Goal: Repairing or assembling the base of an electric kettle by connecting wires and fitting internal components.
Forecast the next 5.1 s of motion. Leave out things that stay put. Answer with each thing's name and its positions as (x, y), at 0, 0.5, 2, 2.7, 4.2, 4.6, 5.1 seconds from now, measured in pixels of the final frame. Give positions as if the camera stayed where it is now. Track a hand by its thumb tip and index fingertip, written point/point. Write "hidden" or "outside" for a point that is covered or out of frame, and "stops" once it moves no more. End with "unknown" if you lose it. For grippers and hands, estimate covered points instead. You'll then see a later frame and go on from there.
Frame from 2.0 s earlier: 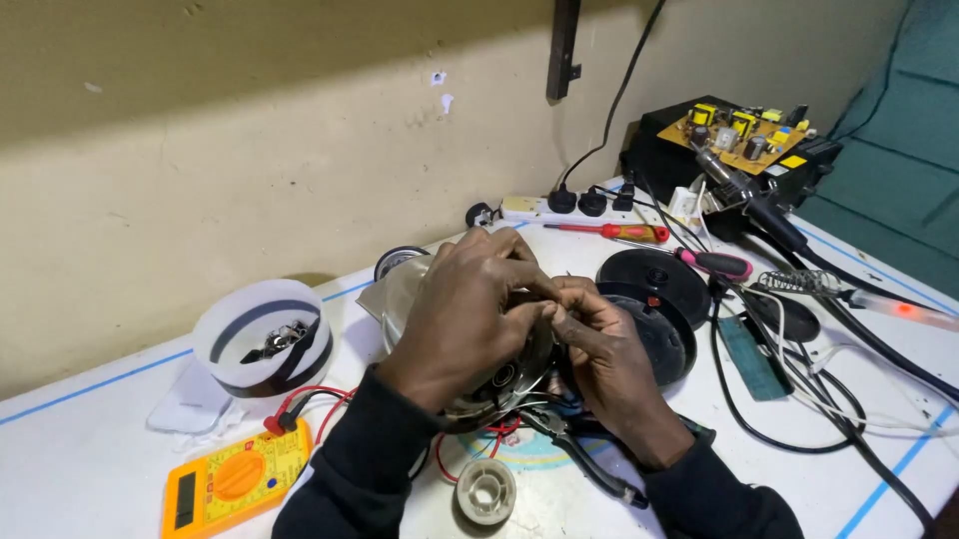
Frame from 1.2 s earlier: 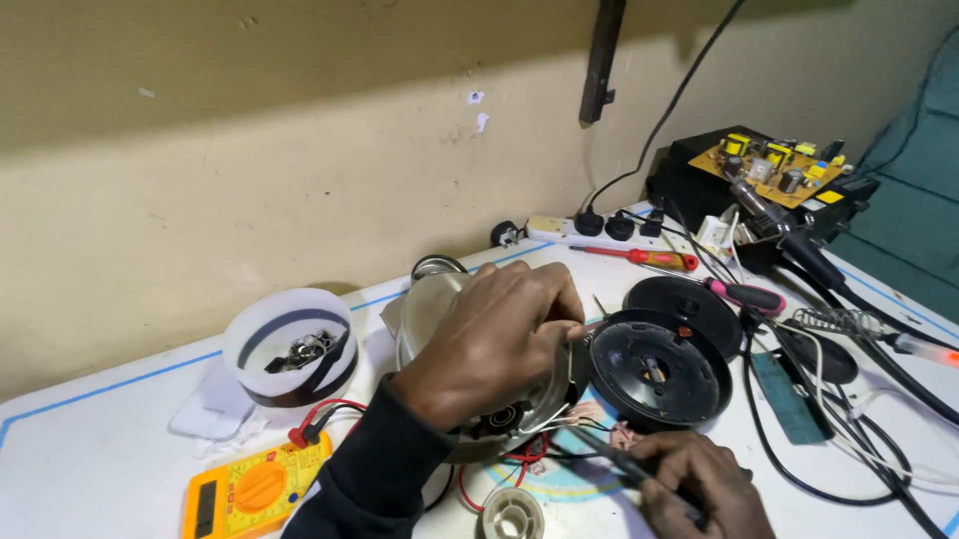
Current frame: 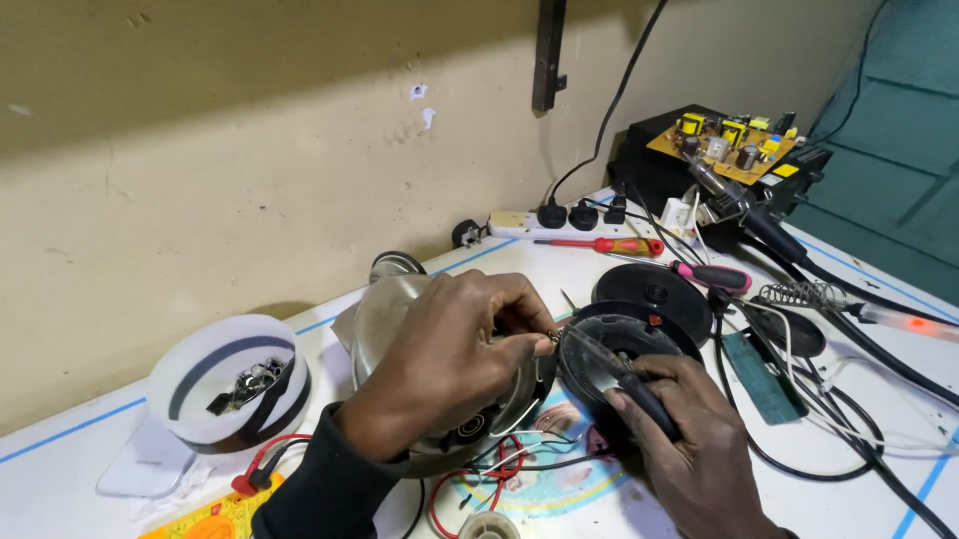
stainless steel electric kettle: (437, 367) (437, 366) (395, 297) (382, 307) (391, 300) (380, 303) (383, 301)
black-handled needle-nose pliers: (622, 382) (625, 387) (569, 294) (621, 268) (571, 299) (586, 282) (566, 311)
left hand: (547, 342)/(549, 342) (549, 350)/(547, 347) (486, 282)/(482, 284) (483, 280)/(479, 272) (483, 281)/(482, 281) (476, 279)/(478, 269) (481, 281)/(493, 272)
right hand: (620, 398)/(625, 391) (623, 401)/(636, 388) (584, 319)/(595, 300) (606, 280)/(605, 249) (590, 323)/(590, 307) (587, 301)/(601, 310) (571, 314)/(594, 306)

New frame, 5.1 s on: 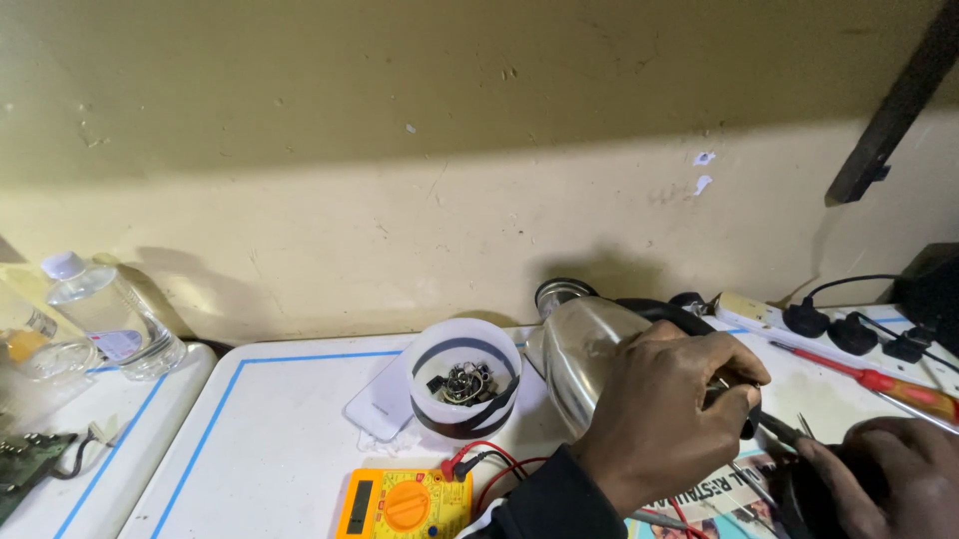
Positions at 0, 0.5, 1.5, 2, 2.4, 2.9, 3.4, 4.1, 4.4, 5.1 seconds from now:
stainless steel electric kettle: (622, 367) (629, 377) (602, 327) (622, 333) (614, 346) (616, 347) (616, 349) (618, 351) (615, 347) (597, 308)
black-handled needle-nose pliers: (806, 448) (794, 433) (745, 373) stops
left hand: (746, 391)/(761, 385) (703, 398)/(717, 347) (549, 249)/(577, 254) (583, 246)/(608, 249) (615, 253)/(628, 264) (626, 252)/(635, 265) (626, 255)/(638, 268) (630, 259)/(641, 270) (624, 252)/(633, 263) (562, 237)/(579, 234)
right hand: (806, 451)/(843, 454) (719, 382)/(719, 385) (702, 268)/(699, 261) (679, 285)/(668, 270) (657, 314)/(649, 302) (673, 318)/(658, 310) (675, 319)/(656, 314) (662, 321)/(652, 324) (649, 319)/(648, 314) (695, 427)/(646, 384)

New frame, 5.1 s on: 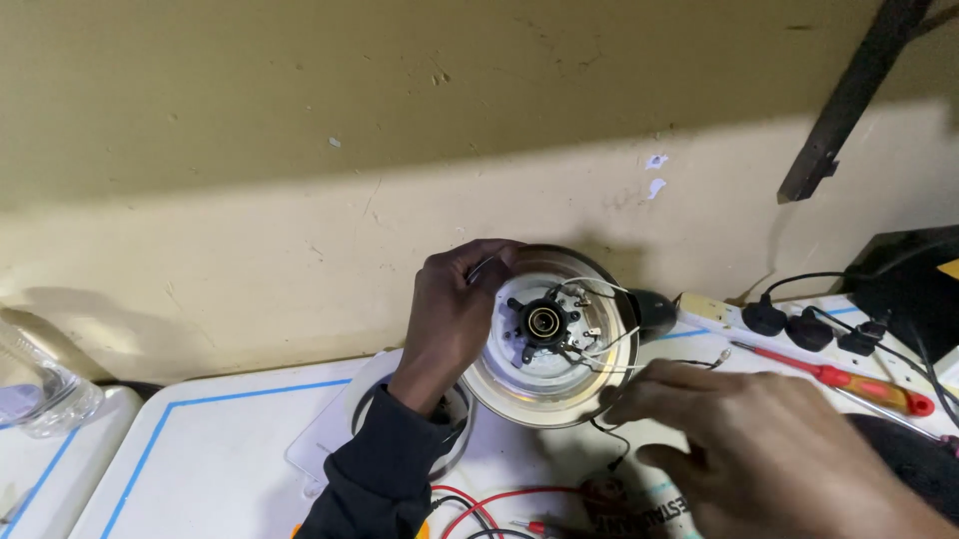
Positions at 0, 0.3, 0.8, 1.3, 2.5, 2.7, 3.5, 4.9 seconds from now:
stainless steel electric kettle: (548, 334) (544, 330) (557, 346) (567, 351) (573, 379) (573, 382) (593, 340) (599, 352)
left hand: (507, 258)/(525, 253) (503, 252)/(521, 253) (511, 266)/(535, 261) (518, 272)/(548, 264) (562, 279)/(574, 277) (535, 289)/(554, 271) (555, 275)/(566, 241) (537, 289)/(578, 260)
right hand: (655, 461)/(603, 415) (649, 443)/(629, 430) (675, 358)/(635, 320) (624, 358)/(624, 348) (680, 353)/(673, 348) (667, 345)/(665, 343) (659, 326)/(640, 316) (664, 344)/(648, 292)

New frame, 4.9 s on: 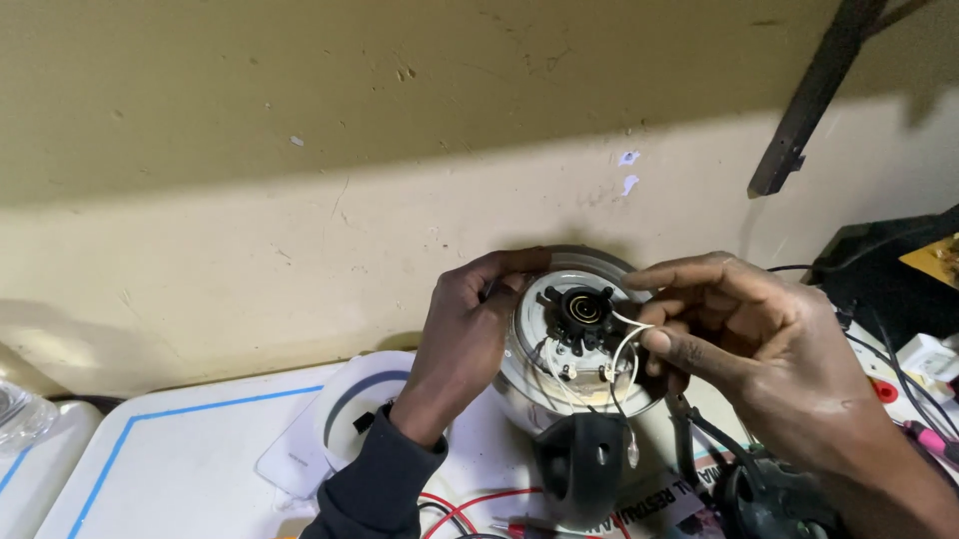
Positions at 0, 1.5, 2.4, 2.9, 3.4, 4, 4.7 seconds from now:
left hand: (515, 289)/(556, 259) (533, 289)/(573, 262) (499, 247)/(498, 314) (619, 386)/(584, 365) (548, 320)/(548, 337) (575, 386)/(577, 383) (594, 350)/(589, 302)
right hand: (642, 343)/(625, 291) (608, 357)/(587, 319) (629, 307)/(598, 270) (627, 314)/(614, 294) (629, 313)/(627, 306) (626, 307)/(629, 307) (608, 343)/(616, 358)

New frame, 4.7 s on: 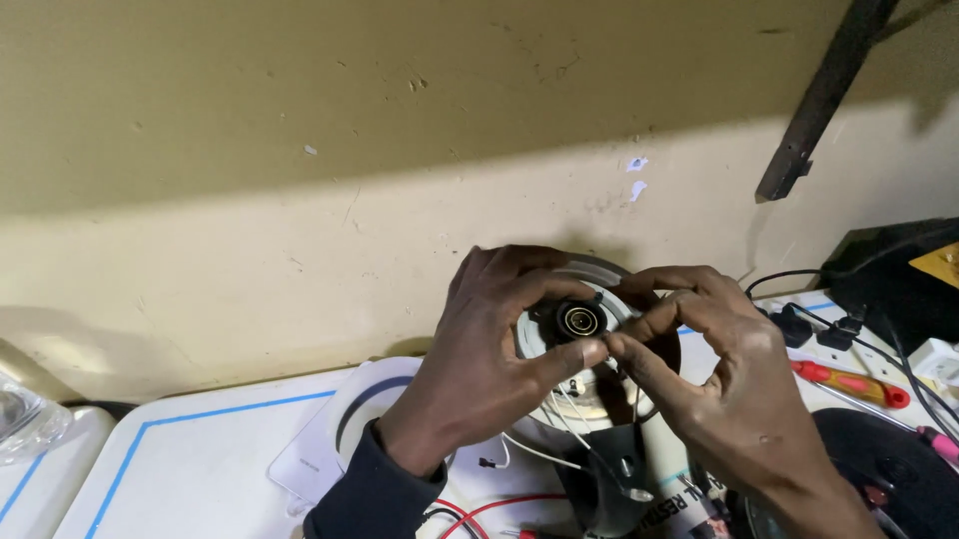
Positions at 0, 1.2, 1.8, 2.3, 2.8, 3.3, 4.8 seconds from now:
left hand: (604, 349)/(598, 303) (558, 293)/(566, 298) (499, 354)/(448, 388) (521, 417)/(498, 368) (547, 294)/(565, 277) (554, 295)/(576, 276) (569, 327)/(565, 294)
right hand: (618, 343)/(625, 358) (623, 342)/(623, 331) (619, 337)/(609, 331) (624, 328)/(611, 312) (626, 341)/(607, 321) (630, 341)/(604, 315) (614, 359)/(608, 330)

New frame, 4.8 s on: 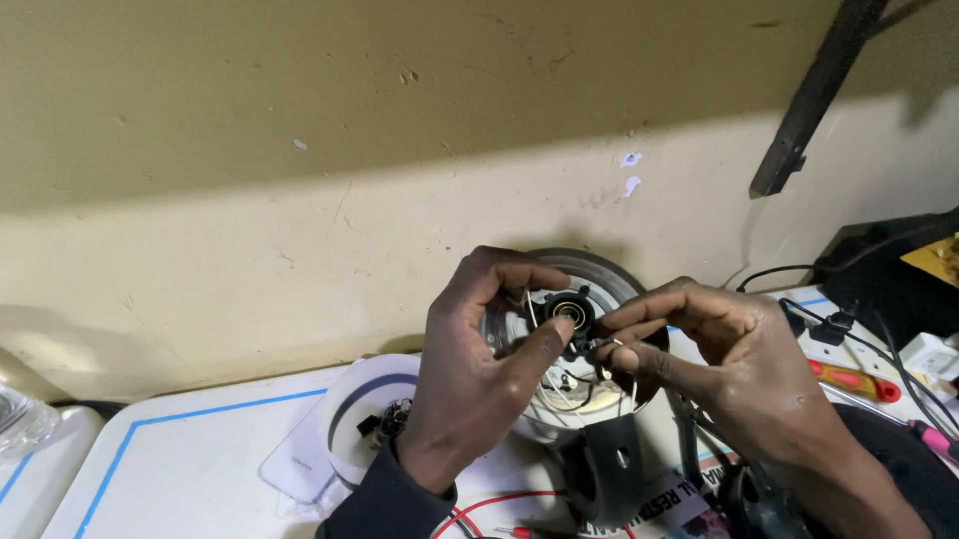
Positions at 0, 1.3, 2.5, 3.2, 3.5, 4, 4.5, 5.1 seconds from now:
left hand: (565, 325)/(561, 292) (577, 330)/(606, 312) (569, 353)/(580, 347) (597, 354)/(597, 342) (593, 357)/(589, 346) (586, 349)/(589, 347) (577, 348)/(590, 336) (572, 359)/(578, 366)
right hand: (610, 357)/(605, 328) (635, 344)/(614, 335) (588, 360)/(593, 360) (601, 355)/(586, 340) (590, 355)/(582, 337) (585, 368)/(591, 371) (573, 356)/(592, 364) (564, 372)/(588, 386)

